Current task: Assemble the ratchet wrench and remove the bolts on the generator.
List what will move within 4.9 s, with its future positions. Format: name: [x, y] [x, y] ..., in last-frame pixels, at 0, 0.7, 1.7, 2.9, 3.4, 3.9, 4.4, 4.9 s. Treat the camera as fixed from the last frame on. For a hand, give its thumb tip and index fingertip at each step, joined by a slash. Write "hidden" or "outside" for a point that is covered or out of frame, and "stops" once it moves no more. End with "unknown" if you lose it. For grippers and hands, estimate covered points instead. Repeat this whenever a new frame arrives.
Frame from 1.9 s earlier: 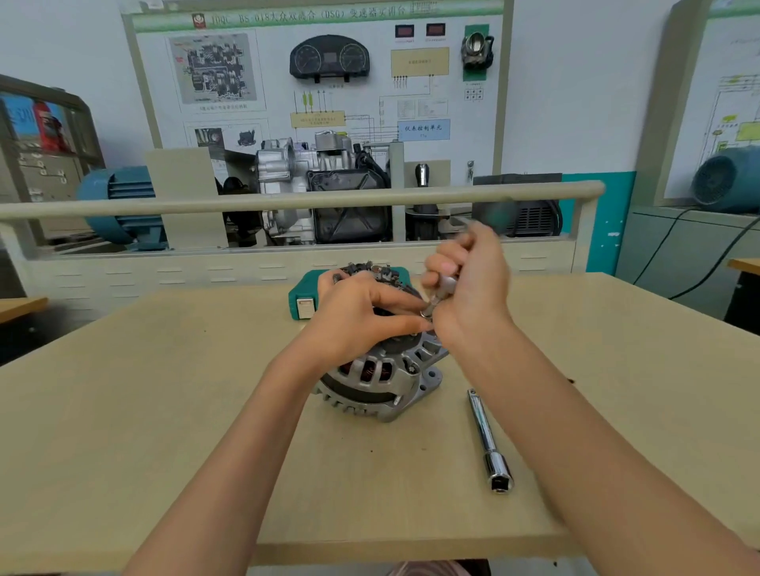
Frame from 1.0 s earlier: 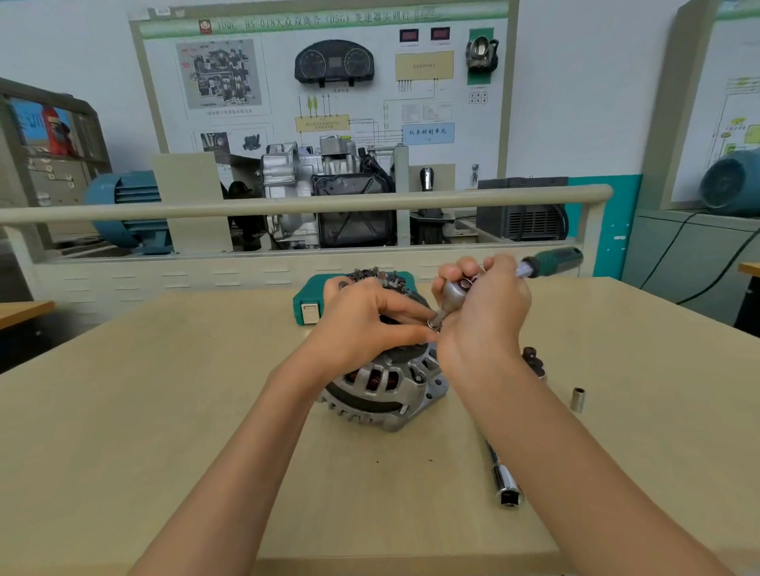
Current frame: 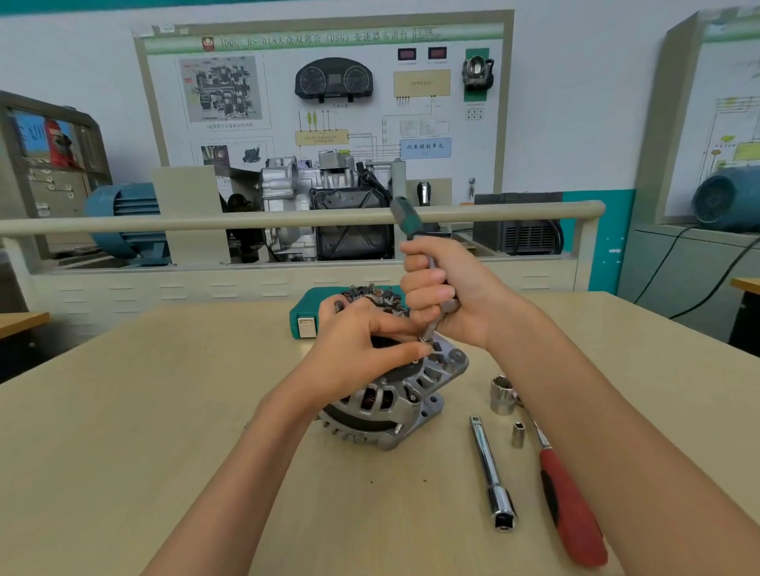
green-handled ratchet wrench: [427, 255] [394, 252] [472, 271] [487, 276] [467, 268] [414, 256] [421, 256] [446, 259]
right hand: [398, 244]/[425, 258] [373, 249]/[402, 267] [457, 250]/[449, 261] [472, 257]/[459, 270] [454, 246]/[443, 267] [391, 243]/[415, 262] [398, 240]/[422, 257] [427, 241]/[432, 257]

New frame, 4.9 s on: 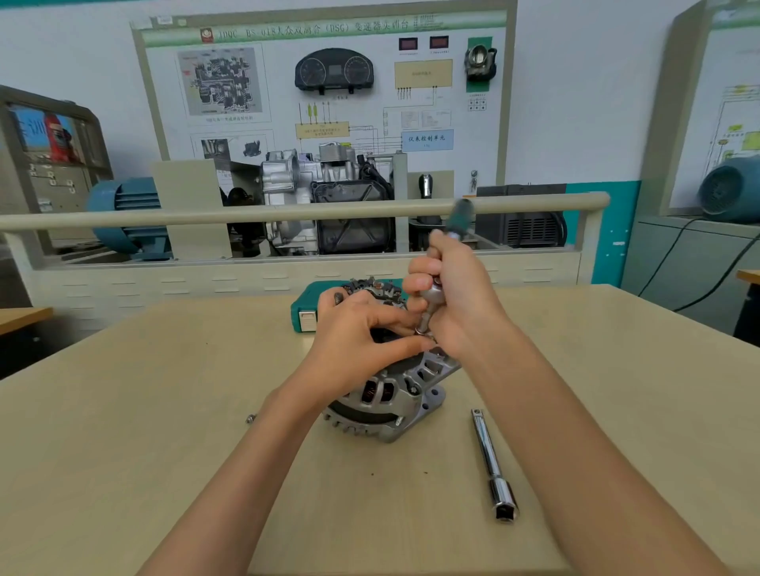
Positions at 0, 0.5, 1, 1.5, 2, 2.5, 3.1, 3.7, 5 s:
green-handled ratchet wrench: [446, 251] [499, 282] [440, 247] [421, 248] [431, 254] [461, 257] [433, 249] [438, 250] [425, 248]
left hand: [436, 337]/[439, 331] [441, 341]/[442, 328] [435, 340]/[434, 343] [434, 334]/[432, 344] [436, 334]/[442, 334] [437, 334]/[442, 325] [438, 334]/[436, 334] [438, 339]/[442, 327] [441, 337]/[438, 333]
right hand: [427, 233]/[433, 249] [486, 259]/[479, 270] [421, 229]/[429, 253] [398, 231]/[420, 246] [408, 241]/[425, 250] [445, 240]/[446, 256] [414, 236]/[426, 249] [417, 235]/[428, 253] [410, 235]/[417, 250]

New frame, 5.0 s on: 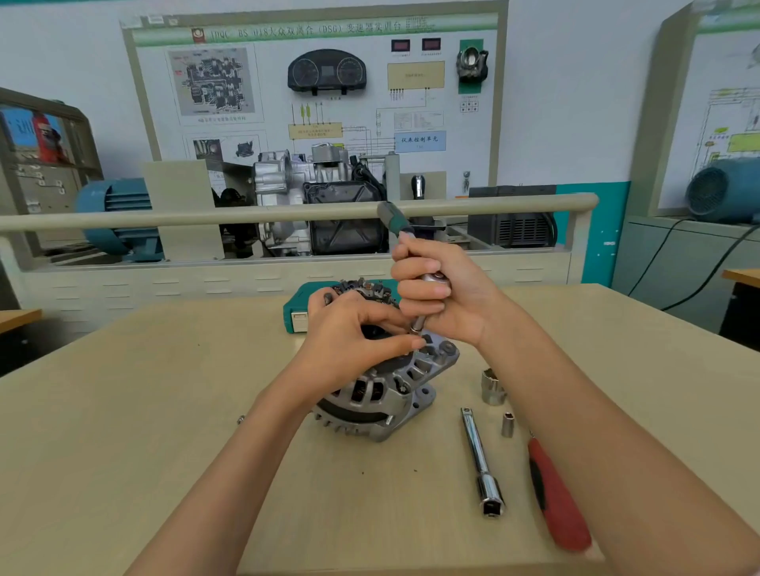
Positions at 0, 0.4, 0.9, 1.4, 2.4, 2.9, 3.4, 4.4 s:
green-handled ratchet wrench: [413, 248] [465, 263] [490, 277] [415, 248] [410, 248] [456, 265] [486, 282] [394, 250]
right hand: [398, 236]/[405, 250] [444, 251]/[442, 258] [458, 256]/[447, 260] [410, 229]/[405, 249] [397, 235]/[404, 253] [449, 247]/[440, 258] [472, 270]/[460, 276] [378, 234]/[391, 258]

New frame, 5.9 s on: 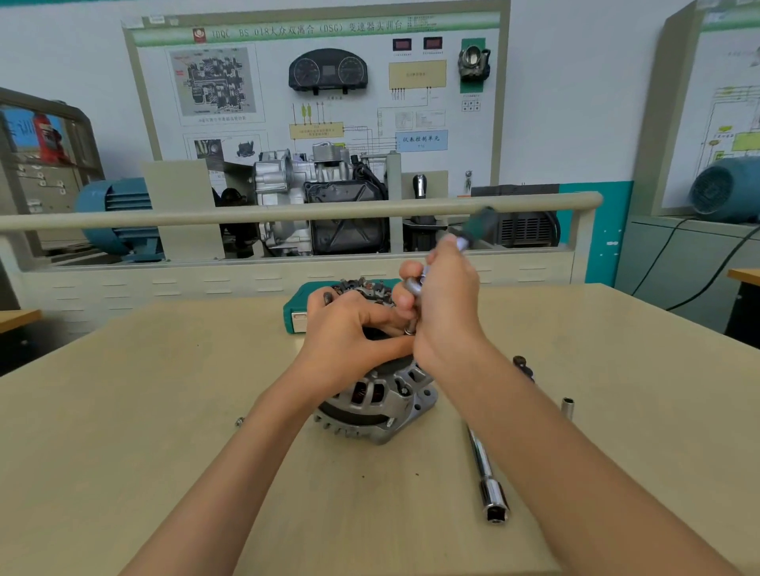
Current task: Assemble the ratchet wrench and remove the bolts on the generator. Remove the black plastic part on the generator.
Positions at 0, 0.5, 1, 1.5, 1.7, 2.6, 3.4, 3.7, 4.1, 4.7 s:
green-handled ratchet wrench: [449, 254] [481, 268] [468, 265] [410, 248] [472, 268] [501, 262] [510, 295] [479, 297] [462, 306] [468, 301]
small metal bolt: hidden hidden hidden hidden hidden hidden hidden [303, 301] [233, 413] hidden
left hand: [425, 336]/[422, 347] [429, 340]/[428, 340] [420, 338]/[425, 346] [424, 339]/[421, 337] [427, 337]/[427, 336] [420, 342]/[429, 326] [436, 320]/[428, 313] [308, 281]/[307, 270] [245, 395]/[250, 389] [274, 330]/[276, 313]
right hand: [439, 236]/[425, 254] [465, 250]/[447, 264] [455, 242]/[433, 261] [404, 232]/[401, 253] [462, 251]/[447, 263] [467, 253]/[466, 252] [477, 295]/[476, 296] [449, 306]/[445, 312] [439, 309]/[426, 315] [427, 309]/[438, 317]

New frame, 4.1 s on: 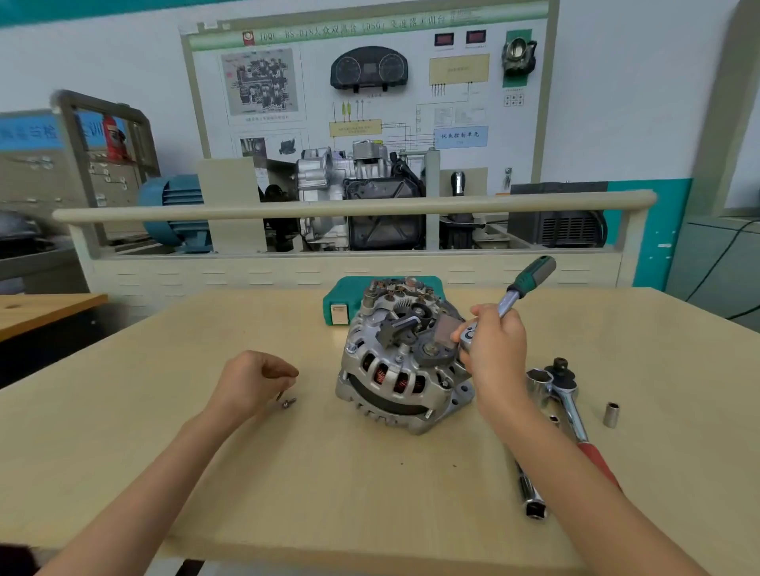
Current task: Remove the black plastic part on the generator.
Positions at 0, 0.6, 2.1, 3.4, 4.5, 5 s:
green-handled ratchet wrench: [506, 304] [513, 299] [485, 307] [499, 306] [510, 313] [506, 315]
left hand: [290, 380]/[295, 374] [321, 320]/[322, 304] [405, 328]/[392, 323] [406, 343]/[379, 282] [386, 306]/[388, 284] [391, 311]/[385, 284]
right hand: [482, 306]/[470, 311] [470, 305]/[481, 314] [435, 314]/[458, 314] [480, 317]/[477, 323] [472, 310]/[482, 328] [482, 318]/[481, 318]

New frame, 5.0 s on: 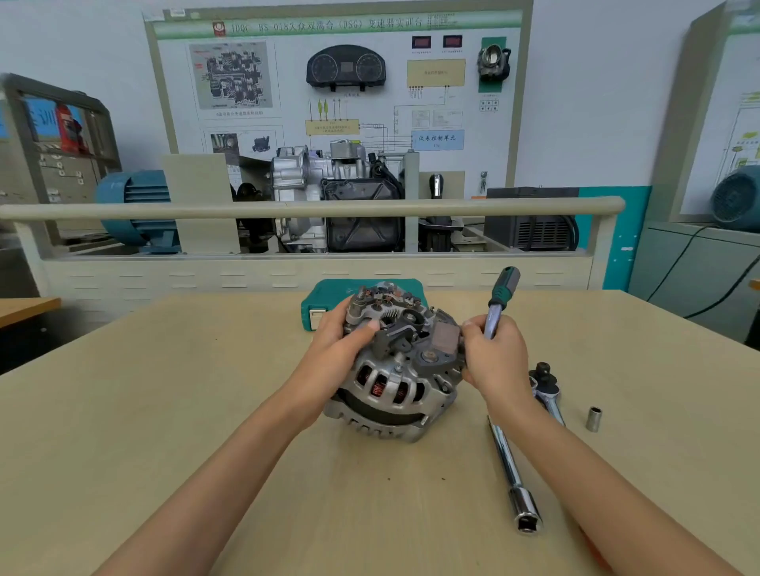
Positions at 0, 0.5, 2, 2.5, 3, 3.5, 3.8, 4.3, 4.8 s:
green-handled ratchet wrench: [492, 322] [476, 292] [423, 239] [413, 247] [431, 259] [429, 267] [370, 258] [410, 260] [372, 260]
silver generator (alternator): [395, 362] [394, 357] [390, 367] [391, 370] [379, 378] stops
left hand: [375, 318]/[369, 290] [376, 354]/[333, 305] [390, 366]/[385, 304] [403, 329]/[409, 314] [413, 336]/[422, 319] [410, 338]/[411, 330] [400, 337]/[415, 327] [392, 355]/[398, 336] [382, 350]/[393, 341]
right hand: [467, 324]/[466, 325] [463, 291]/[453, 297] [413, 239]/[394, 250] [405, 243]/[392, 256] [415, 253]/[407, 246] [413, 262]/[406, 253] [346, 241]/[366, 266] [399, 240]/[383, 265] [352, 249]/[359, 267]

